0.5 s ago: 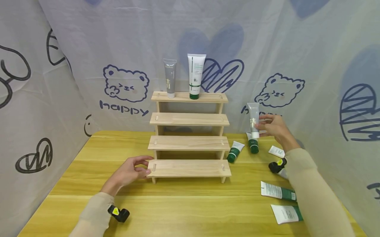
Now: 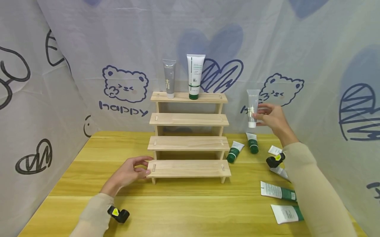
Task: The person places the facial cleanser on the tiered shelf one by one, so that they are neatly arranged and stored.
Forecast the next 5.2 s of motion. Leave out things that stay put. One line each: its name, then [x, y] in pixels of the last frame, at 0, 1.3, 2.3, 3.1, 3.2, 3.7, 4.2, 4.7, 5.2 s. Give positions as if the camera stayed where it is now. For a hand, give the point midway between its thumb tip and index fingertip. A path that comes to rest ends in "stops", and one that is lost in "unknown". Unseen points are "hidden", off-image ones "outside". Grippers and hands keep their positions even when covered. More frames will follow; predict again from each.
gray cleanser tube with white cap: [253, 108] [237, 89] [228, 82] [220, 81] stops
right hand: [249, 111] [236, 94] [226, 87] [219, 86] stops

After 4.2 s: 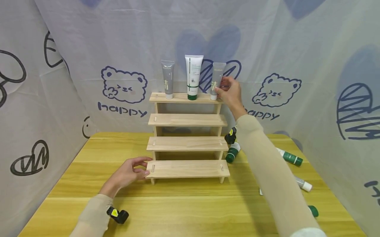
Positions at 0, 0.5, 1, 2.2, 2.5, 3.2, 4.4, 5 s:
white and green cleanser tube: [260, 192] [260, 192] [260, 192] [260, 192] [260, 192] [260, 192] [281, 192] [279, 188]
right hand: [215, 86] [215, 86] [215, 86] [220, 88] [224, 104] [249, 137] [277, 189] [274, 186]

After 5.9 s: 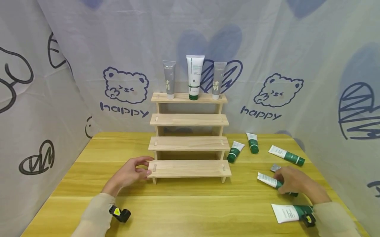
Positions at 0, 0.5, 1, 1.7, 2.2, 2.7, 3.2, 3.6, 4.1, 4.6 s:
white and green cleanser tube: [277, 184] [275, 182] [269, 176] [260, 160] [254, 153] [245, 142] [233, 129] [225, 118] [219, 109] [207, 101]
right hand: [271, 183] [269, 181] [264, 174] [253, 161] [248, 155] [238, 144] [228, 130] [220, 120] [215, 111] [204, 104]

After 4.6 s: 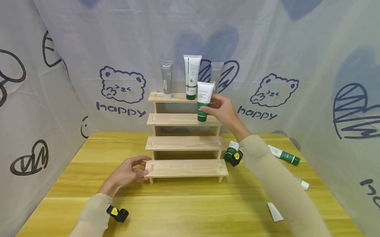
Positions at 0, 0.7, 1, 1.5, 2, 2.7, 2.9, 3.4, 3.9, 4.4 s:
white and green cleanser tube: [204, 101] [185, 105] [184, 104] [180, 104] stops
right hand: [201, 104] [184, 106] [183, 105] [180, 105] [179, 106] [180, 106] [185, 104] [217, 102] [233, 116] [235, 128]

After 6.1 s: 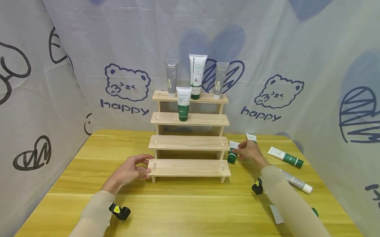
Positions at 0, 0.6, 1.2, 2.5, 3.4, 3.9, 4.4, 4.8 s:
white and green cleanser tube: [233, 152] [231, 152] [236, 147] [243, 118] [233, 108] [222, 108] [215, 107] [211, 106]
right hand: [232, 148] [229, 149] [234, 145] [241, 120] [232, 111] [222, 112] [215, 111] [211, 109]

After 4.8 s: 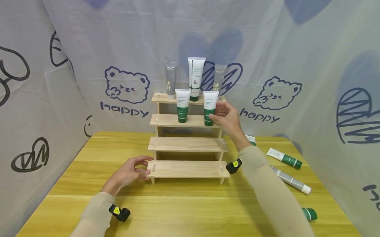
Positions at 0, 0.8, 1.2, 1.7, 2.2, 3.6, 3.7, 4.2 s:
right hand: [210, 111] [208, 110] [207, 110] [207, 110] [205, 110] [220, 114] [223, 115] [237, 127]

